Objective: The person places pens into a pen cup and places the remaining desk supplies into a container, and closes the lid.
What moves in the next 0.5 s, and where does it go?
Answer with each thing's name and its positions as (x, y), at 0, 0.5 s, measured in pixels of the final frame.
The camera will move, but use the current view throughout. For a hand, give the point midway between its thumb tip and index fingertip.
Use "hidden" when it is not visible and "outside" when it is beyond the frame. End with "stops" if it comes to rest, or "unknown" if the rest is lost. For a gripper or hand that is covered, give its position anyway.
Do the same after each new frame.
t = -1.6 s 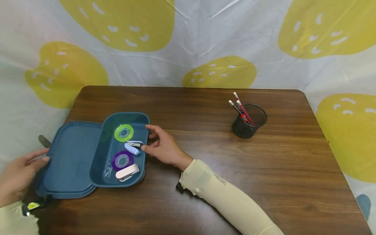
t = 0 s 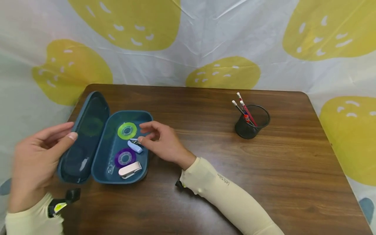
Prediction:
blue rectangular container lid: (86, 137) (106, 135)
left hand: (83, 128) (115, 131)
right hand: (144, 133) (134, 132)

